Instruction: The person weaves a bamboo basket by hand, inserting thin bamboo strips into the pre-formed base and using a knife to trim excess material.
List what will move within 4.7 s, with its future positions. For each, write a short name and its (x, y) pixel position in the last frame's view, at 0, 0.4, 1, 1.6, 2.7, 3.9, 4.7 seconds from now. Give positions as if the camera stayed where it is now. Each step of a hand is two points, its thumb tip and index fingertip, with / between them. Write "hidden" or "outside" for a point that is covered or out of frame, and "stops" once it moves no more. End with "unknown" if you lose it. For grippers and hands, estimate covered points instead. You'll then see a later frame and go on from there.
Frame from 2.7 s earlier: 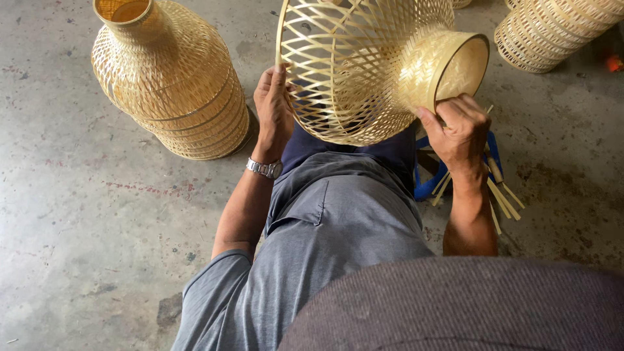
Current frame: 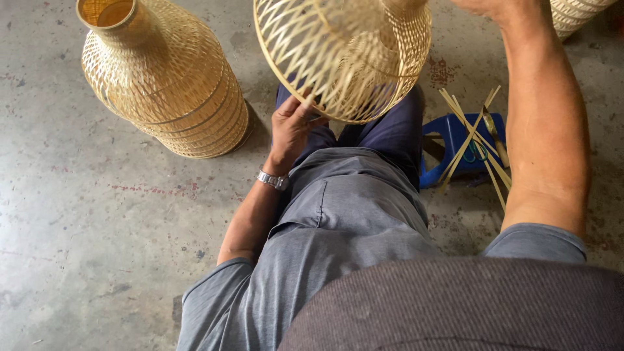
flared woven bamboo basket: (346, 49) (347, 47) (336, 43) (339, 50) (362, 70) (374, 85) (372, 86)
left hand: (308, 101)/(314, 88) (318, 114)/(318, 90) (256, 68)/(270, 55) (262, 85)/(250, 60) (281, 98)/(279, 67) (296, 108)/(297, 74) (298, 111)/(301, 79)

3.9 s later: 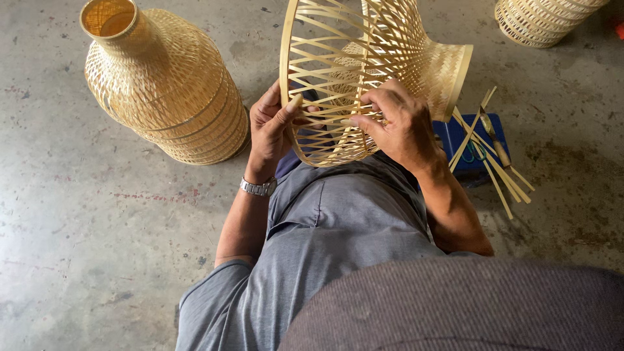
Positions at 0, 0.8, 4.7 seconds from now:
flared woven bamboo basket: (369, 76) (367, 77) outside
left hand: (294, 101)/(294, 69) (295, 105)/(297, 74) (312, 74)/(315, 68)
right hand: (349, 120)/(364, 100) (358, 117)/(373, 94) outside

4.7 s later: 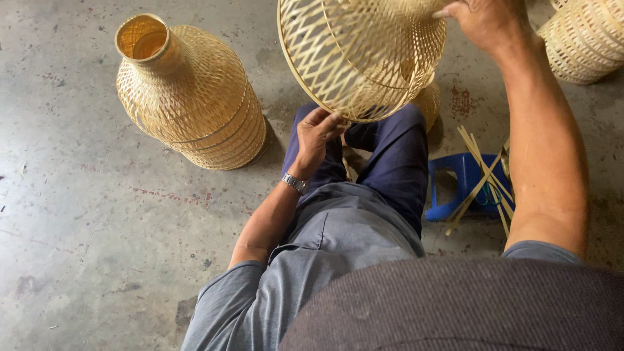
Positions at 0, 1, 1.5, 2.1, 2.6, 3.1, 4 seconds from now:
flared woven bamboo basket: (363, 44) outside outside outside outside (327, 10) (331, 1)
left hand: (337, 114)/(340, 108) (330, 82)/(314, 66) (380, 22)/(391, 1) (351, 17)/(357, 5) outside (305, 26)/(310, 20) (305, 24)/(312, 18)
right hand: (444, 10)/(459, 16) outside/(458, 6) (411, 6)/(414, 4) (428, 102)/(435, 103) (417, 131)/(423, 135) (419, 128)/(424, 132) (421, 124)/(427, 133)

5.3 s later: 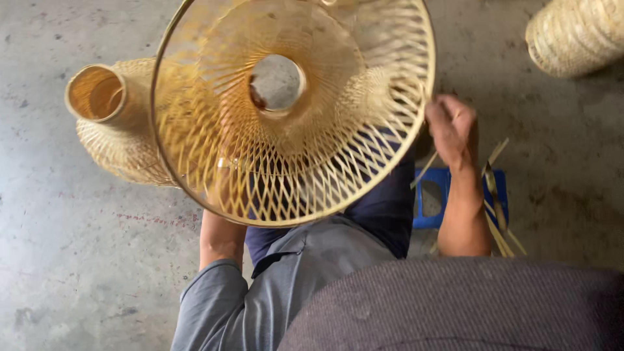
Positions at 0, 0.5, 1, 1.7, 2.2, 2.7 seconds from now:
flared woven bamboo basket: (291, 102) (144, 121) (106, 154) (100, 192) (137, 186) (194, 133)
thin bamboo strip: (425, 169) (412, 73) (390, 64) (370, 71) (407, 141) (407, 141)
wooden-handled knife: (494, 197) (494, 197) (494, 197) (494, 197) (419, 119) (468, 167)
left hand: (259, 99)/(269, 90) (241, 100)/(250, 88) (222, 108)/(230, 95) (204, 114)/(212, 98) (200, 114)/(208, 97) (199, 113)/(209, 93)
right hand: (430, 104)/(426, 114) (509, 49)/(460, 45) (448, 36)/(434, 34) (387, 78)/(384, 84) (425, 125)/(427, 113) (466, 166)/(477, 160)

